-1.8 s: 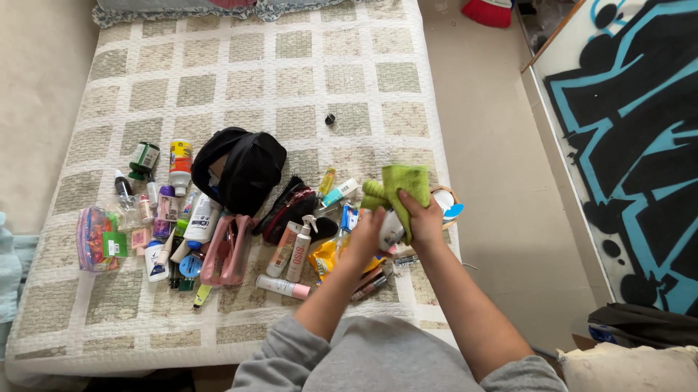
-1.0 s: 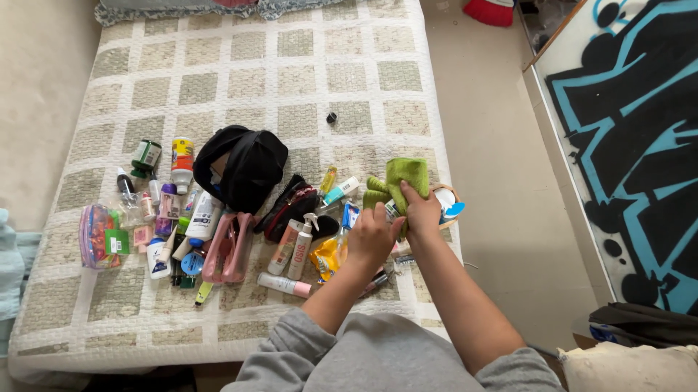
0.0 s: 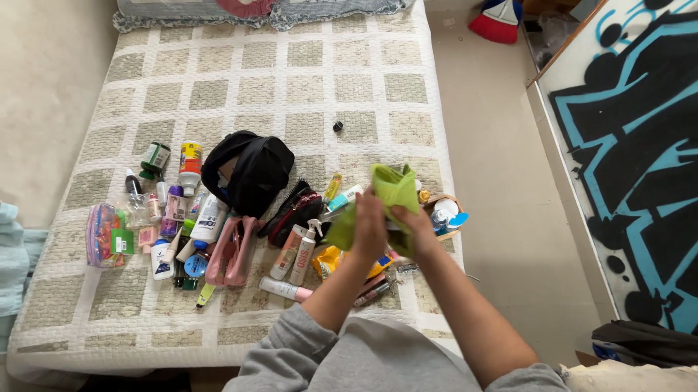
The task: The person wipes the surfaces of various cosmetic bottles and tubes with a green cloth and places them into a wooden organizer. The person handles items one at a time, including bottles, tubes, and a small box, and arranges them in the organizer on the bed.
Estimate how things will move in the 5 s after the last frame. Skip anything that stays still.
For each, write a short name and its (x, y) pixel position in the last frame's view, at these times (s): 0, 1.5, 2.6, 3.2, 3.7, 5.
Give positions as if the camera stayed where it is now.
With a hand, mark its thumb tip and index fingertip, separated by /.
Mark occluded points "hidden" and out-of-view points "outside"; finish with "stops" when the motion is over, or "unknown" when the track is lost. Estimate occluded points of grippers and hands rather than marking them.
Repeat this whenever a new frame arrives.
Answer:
green cloth: (390, 200) (391, 243) (407, 262) (381, 230) (381, 233) (390, 206)
white bottle with clear cap: hidden (387, 205) (404, 203) stops
slim yellow bottle with silver cap: (333, 187) (333, 187) (333, 187) (333, 187) (338, 184) (398, 228)
left hand: (367, 189)/(380, 179) (390, 209)/(378, 199) (401, 221)/(407, 207) (349, 205)/(349, 192) (330, 199)/(328, 195) (399, 247)/(393, 222)
right hand: (380, 207)/(383, 196) (390, 244)/(394, 237) (394, 231)/(397, 225) (386, 223)/(390, 216) (385, 221)/(391, 218) (400, 195)/(400, 206)

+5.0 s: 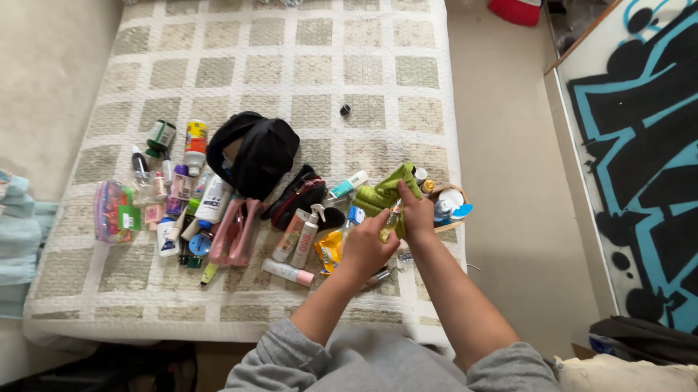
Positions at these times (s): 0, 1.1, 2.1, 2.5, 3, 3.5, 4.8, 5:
green cloth: (387, 194) (382, 193) (371, 170) (359, 192) (375, 227) (405, 250) (411, 246) (409, 231)
slim yellow bottle with silver cap: (392, 218) (359, 174) hidden hidden (365, 188) (408, 211) (431, 197) (429, 196)
left hand: (394, 235)/(389, 210) (359, 190)/(358, 179) (357, 197)/(354, 170) (346, 177)/(359, 173) (372, 194)/(364, 182) (411, 222)/(412, 204) (419, 213)/(427, 201) (399, 226)/(409, 219)
right hand: (398, 184)/(398, 194) (397, 182)/(384, 179) (368, 168)/(374, 175) (343, 194)/(340, 188) (370, 229)/(381, 209) (402, 247)/(416, 226) (417, 199)/(416, 218) (402, 238)/(412, 227)

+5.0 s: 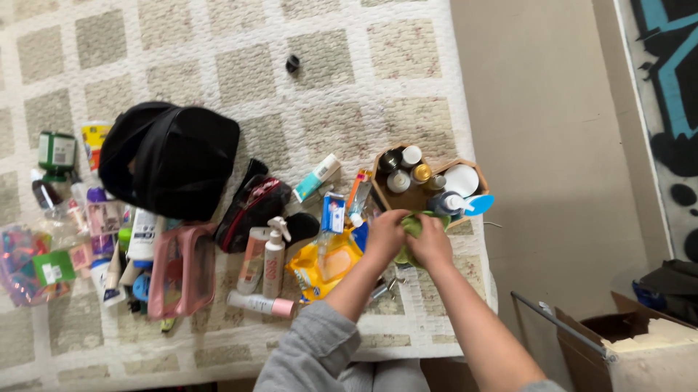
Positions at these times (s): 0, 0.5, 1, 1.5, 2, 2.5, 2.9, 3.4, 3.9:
green cloth: (410, 232) (398, 275) (424, 287) (366, 313) (339, 295) (342, 260) (318, 304) (345, 262) (281, 361)
clear bottle with pink cap: (379, 223) (385, 227) (369, 242) (365, 252) (359, 267) (348, 290) (321, 299) (307, 294) (257, 292)
left hand: (396, 222)/(409, 211) (384, 226)/(371, 217) (379, 237)/(367, 228) (371, 316)/(375, 297) (353, 300)/(350, 273) (354, 298)/(342, 265) (345, 298)/(342, 283) (344, 315)/(299, 261) (236, 298)/(274, 251)
right hand: (403, 235)/(415, 215) (397, 274)/(404, 261) (453, 279)/(464, 264) (340, 324)/(352, 285) (339, 273)/(359, 271) (362, 223)/(377, 228) (319, 274)/(330, 266) (346, 248)/(354, 235) (273, 326)/(278, 279)

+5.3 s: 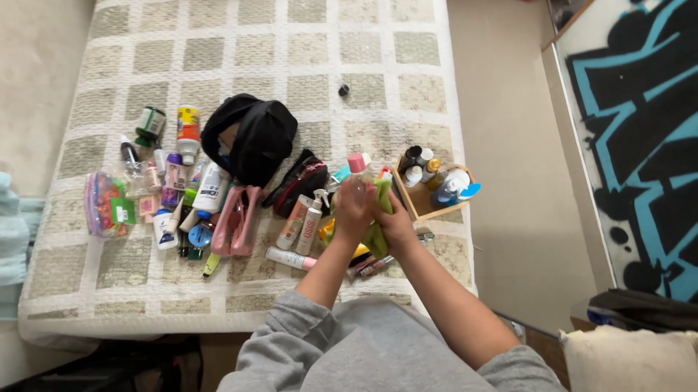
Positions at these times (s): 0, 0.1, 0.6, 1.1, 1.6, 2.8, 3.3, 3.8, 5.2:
green cloth: (380, 216) (384, 220) (403, 252) (405, 227) (405, 227) (405, 227) (396, 212) (395, 246) (400, 238)
clear bottle with pink cap: (359, 180) (367, 178) (380, 189) (405, 174) (401, 173) (410, 167) stops
left hand: (378, 188)/(362, 179) (381, 188)/(370, 178) (392, 197)/(378, 190) (412, 184)/(397, 184) (404, 197)/(398, 186) (406, 196)/(392, 173) (384, 202)/(384, 199) (339, 226)/(338, 221) (363, 206)/(353, 197)
right hand: (357, 201)/(365, 186) (364, 207)/(378, 191) (402, 252)/(406, 248) (401, 212)/(403, 185) (397, 206)/(397, 200) (391, 215)/(398, 201) (395, 212)/(400, 208) (397, 244)/(401, 240) (418, 230)/(420, 229)

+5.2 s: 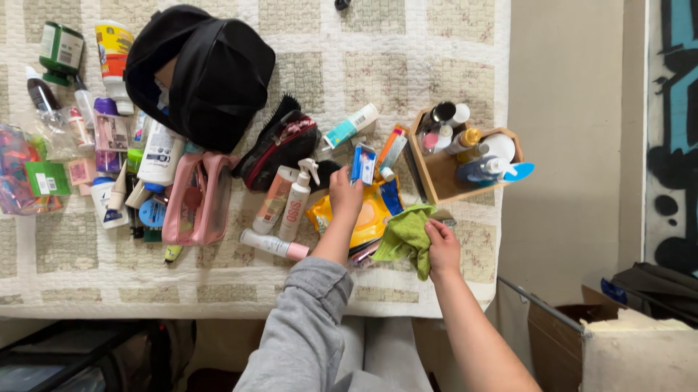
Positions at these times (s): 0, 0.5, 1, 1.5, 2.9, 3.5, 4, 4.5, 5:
green cloth: (406, 237) (404, 223) (409, 214) (460, 213) (424, 190) (443, 180) (429, 206) (389, 227) (430, 207)
teal and white tube: (350, 127) (358, 128) (373, 141) hidden (418, 266) (430, 253) (385, 227) (482, 373) (417, 266)
left hand: (360, 183)/(348, 169) (353, 147)/(344, 121) (386, 132)/(369, 129) (428, 248)/(436, 225) (423, 244)/(434, 223) (403, 213)/(412, 200) (366, 180)/(343, 175) (462, 273)/(492, 255) (387, 219)/(385, 152)
right hand: (428, 222)/(431, 218) (429, 207)/(429, 204) (426, 210)/(444, 187) (432, 235)/(469, 195) (429, 167)/(443, 185) (450, 152)/(457, 164) (432, 184)/(439, 194) (440, 206)/(431, 198) (410, 239)/(396, 195)

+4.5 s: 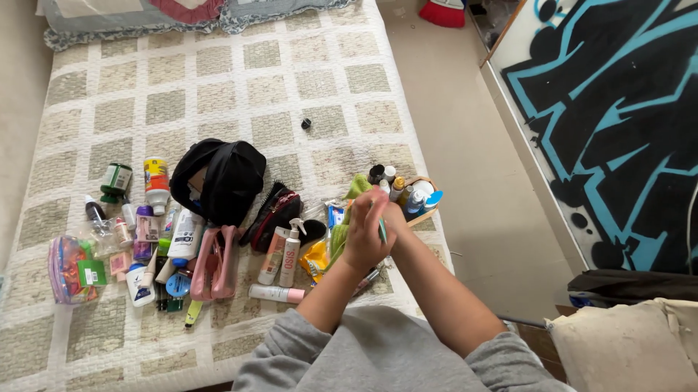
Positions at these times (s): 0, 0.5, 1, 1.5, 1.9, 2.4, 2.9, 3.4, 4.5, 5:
green cloth: (347, 218) (356, 182) (341, 176) (370, 180) (378, 174) (384, 173) (399, 250) (390, 235) (390, 235) (384, 235)
teal and white tube: (382, 226) (345, 192) (360, 196) (374, 199) (363, 188) (375, 196) (367, 201) (390, 203) (384, 199) (384, 199)
left hand: (385, 220)/(387, 194) (334, 188)/(330, 164) (359, 195)/(341, 171) (385, 213)/(356, 189) (358, 192)/(360, 188) (379, 204)/(367, 195) (365, 198)/(361, 193) (383, 205)/(384, 206) (381, 211)/(381, 199) (357, 229)/(345, 221)
right hand: (373, 198)/(371, 202) (351, 203)/(342, 188) (346, 187)/(349, 175) (373, 154)/(375, 174) (387, 162)/(372, 170) (403, 166)/(385, 181) (389, 252)/(395, 230) (374, 229)/(382, 206) (373, 225)/(386, 206) (382, 232)/(390, 233)

